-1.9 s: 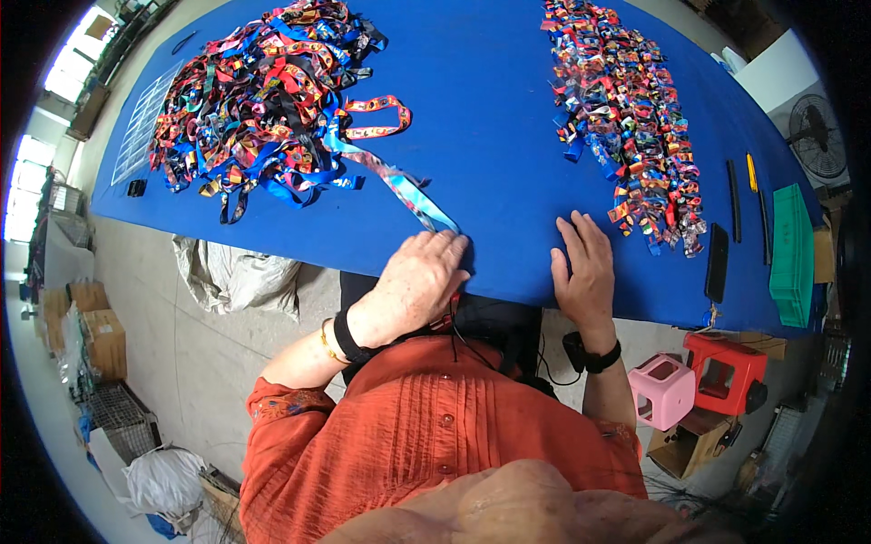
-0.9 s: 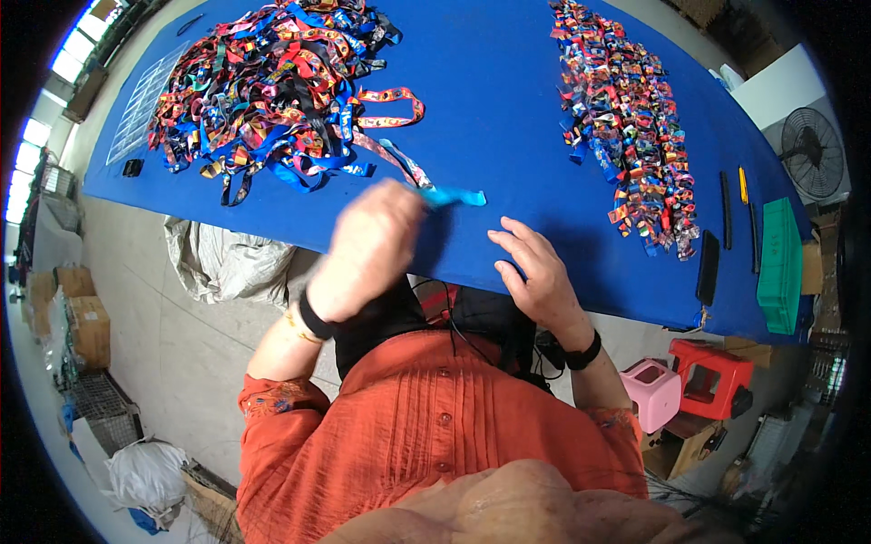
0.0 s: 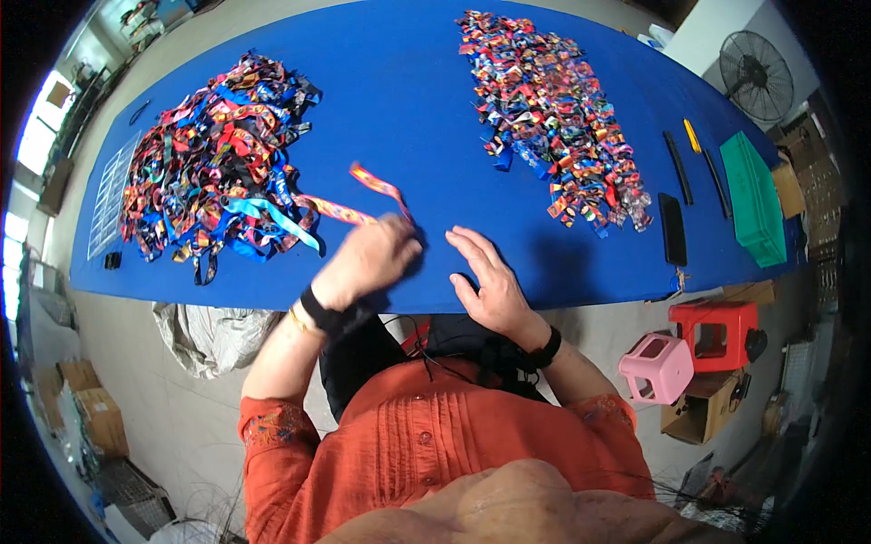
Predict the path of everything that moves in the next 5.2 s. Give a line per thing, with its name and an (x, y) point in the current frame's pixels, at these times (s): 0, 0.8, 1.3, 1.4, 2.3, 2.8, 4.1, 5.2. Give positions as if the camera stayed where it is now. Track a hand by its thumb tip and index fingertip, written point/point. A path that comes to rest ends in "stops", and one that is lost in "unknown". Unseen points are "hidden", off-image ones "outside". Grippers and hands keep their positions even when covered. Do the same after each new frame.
red and yellow cartoon lanyard strap: (397, 218) (473, 255) (421, 265) (419, 268) (417, 271) (406, 272) (404, 273) (415, 274)
left hand: (415, 247)/(410, 236) (402, 270)/(396, 265) (310, 273)/(309, 281) (299, 277)/(298, 281) (279, 268)/(268, 257) (377, 299)/(375, 278) (293, 289)/(290, 269) (383, 295)/(386, 270)
right hand: (461, 274)/(449, 243) (538, 252)/(542, 250) (538, 255)/(544, 252) (540, 256)/(545, 251) (555, 266)/(561, 260) (457, 278)/(461, 275) (551, 267)/(553, 265) (443, 266)/(447, 264)

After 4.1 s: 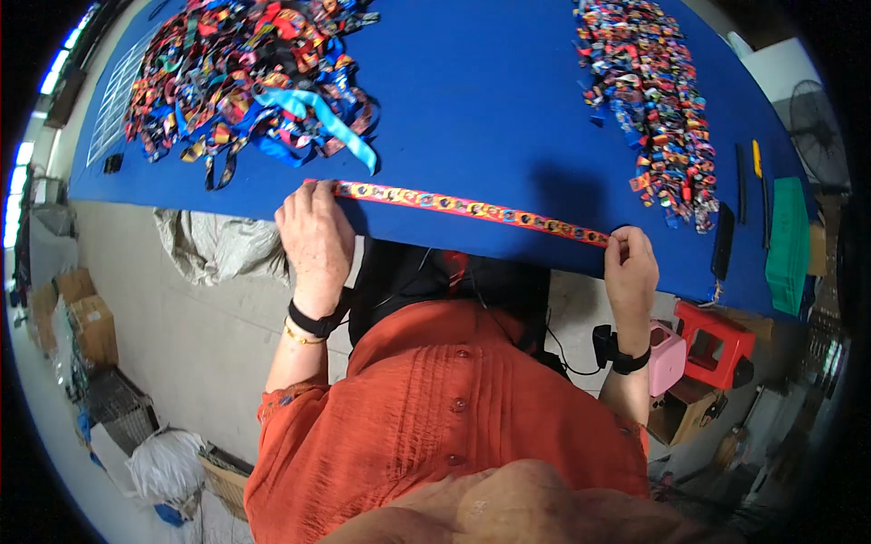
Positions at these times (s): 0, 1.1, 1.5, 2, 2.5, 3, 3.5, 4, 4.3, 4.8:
red and yellow cartoon lanyard strap: (471, 208) (481, 211) (484, 210) (500, 216) (499, 218) (500, 217) (483, 209) (480, 212) (469, 208) (466, 206)
left hand: (329, 203)/(328, 179) (437, 227)/(448, 200) (360, 202)/(365, 179) (344, 182)/(338, 178) (326, 166)/(317, 172) (325, 166)/(317, 174) (324, 172)/(319, 167) (468, 237)/(477, 208) (440, 229)/(449, 198) (338, 200)/(340, 181)
right hand: (616, 240)/(618, 239) (514, 210)/(519, 209) (591, 232)/(596, 234) (618, 240)/(623, 242) (610, 240)/(618, 240) (610, 240)/(617, 241) (630, 238)/(632, 239) (501, 211)/(507, 209) (520, 207)/(529, 208) (612, 237)/(616, 239)

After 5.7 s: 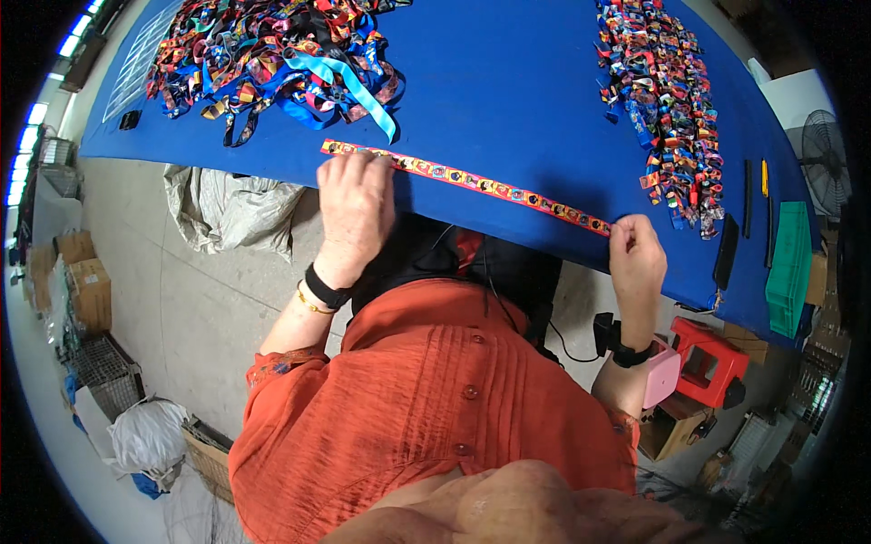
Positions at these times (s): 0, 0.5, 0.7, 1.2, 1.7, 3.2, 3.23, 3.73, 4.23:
red and yellow cartoon lanyard strap: (483, 185) (460, 176) (431, 167) (436, 148) (522, 116) (516, 88) (516, 89) (522, 68) (512, 52)
left hand: (386, 173)/(389, 157) (402, 183)/(405, 167) (406, 182)/(405, 167) (427, 161)/(432, 147) (511, 76)/(514, 77) (508, 43)/(509, 51) (505, 41)/(507, 49) (482, 21)/(487, 27) (475, 19)/(481, 25)
right hand: (621, 226)/(625, 230) (467, 173)/(474, 171) (442, 159)/(447, 158) (445, 149)/(451, 145) (527, 84)/(529, 72) (534, 61)/(527, 62) (532, 68)/(524, 67) (523, 95)/(529, 72) (544, 67)/(547, 58)

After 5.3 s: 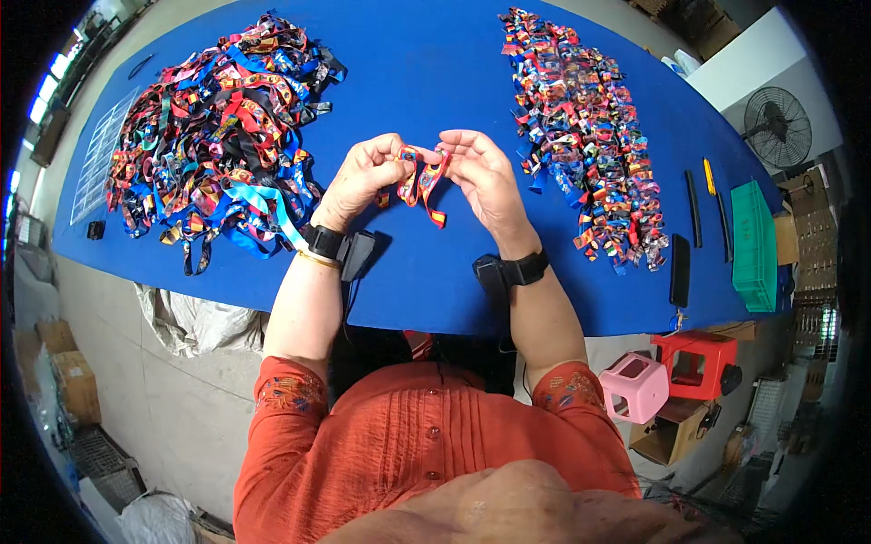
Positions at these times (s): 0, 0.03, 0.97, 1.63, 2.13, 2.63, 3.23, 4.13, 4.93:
left hand: (411, 166)/(402, 168) (410, 165)/(402, 168) (400, 141)/(413, 151) (403, 141)/(409, 138) (396, 135)/(405, 140) (404, 138)/(416, 145) (405, 140)/(415, 152) (412, 148)/(418, 151) (399, 134)/(408, 141)
right hand: (449, 154)/(446, 136) (448, 154)/(445, 136) (457, 148)/(461, 131) (457, 147)/(460, 134) (460, 145)/(461, 136) (467, 144)/(463, 135) unknown

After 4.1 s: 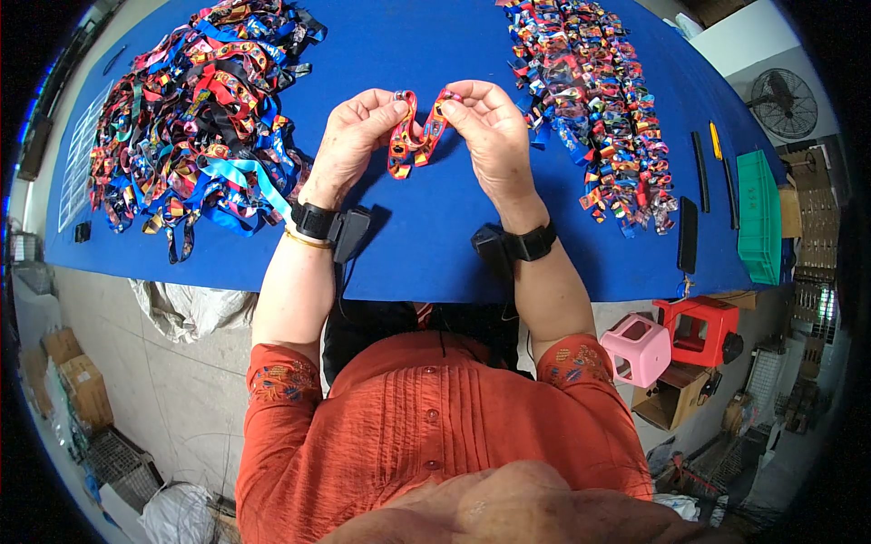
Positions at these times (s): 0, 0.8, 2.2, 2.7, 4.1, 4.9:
red and yellow cartoon lanyard strap: (418, 140) (420, 134) (418, 148) (416, 156) (449, 143) (427, 149)
left hand: (400, 103)/(407, 107) (385, 89)/(396, 96) (416, 122)/(408, 118) (423, 132)/(411, 131) (445, 195)/(468, 164) (428, 123)/(427, 136)
right hand: (448, 104)/(450, 88) (452, 101)/(457, 86) (429, 119)/(433, 97) (428, 120)/(424, 114) (482, 87)/(474, 85) (448, 108)/(441, 102)

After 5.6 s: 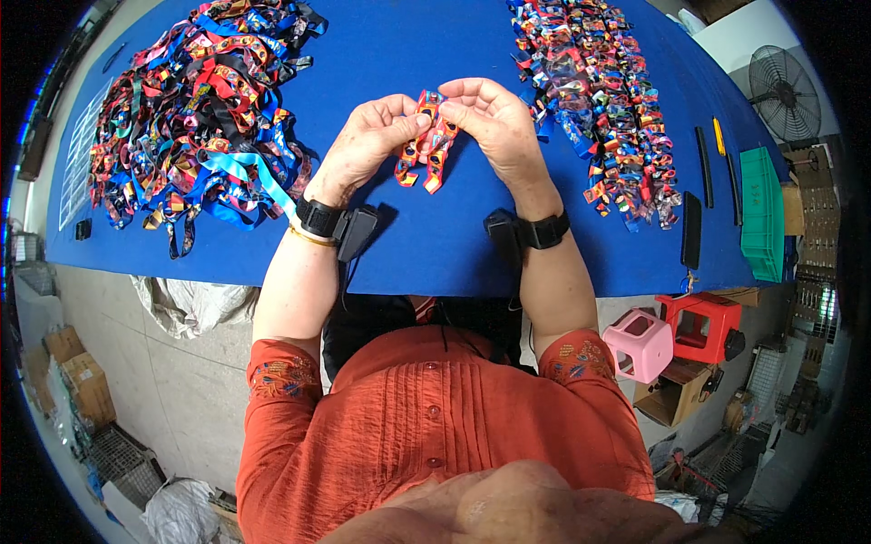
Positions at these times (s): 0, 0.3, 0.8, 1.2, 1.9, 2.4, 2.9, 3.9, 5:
red and yellow cartoon lanyard strap: (429, 141) (430, 143) (432, 146) (439, 137) (451, 135) (431, 146) (427, 142) (429, 133) (428, 135)
left hand: (427, 117)/(428, 123) (428, 120)/(430, 126) (435, 129)/(441, 127) (440, 145)/(450, 129) (442, 194)/(474, 147) (431, 120)/(430, 130) (422, 113)/(423, 113) (404, 97)/(411, 94) (421, 116)/(419, 97)
right hand: (444, 106)/(443, 91) (440, 108)/(436, 94) (448, 102)/(445, 92) (460, 92)/(457, 84) (473, 86)/(471, 79) (446, 106)/(443, 98) (445, 106)/(447, 93) unknown

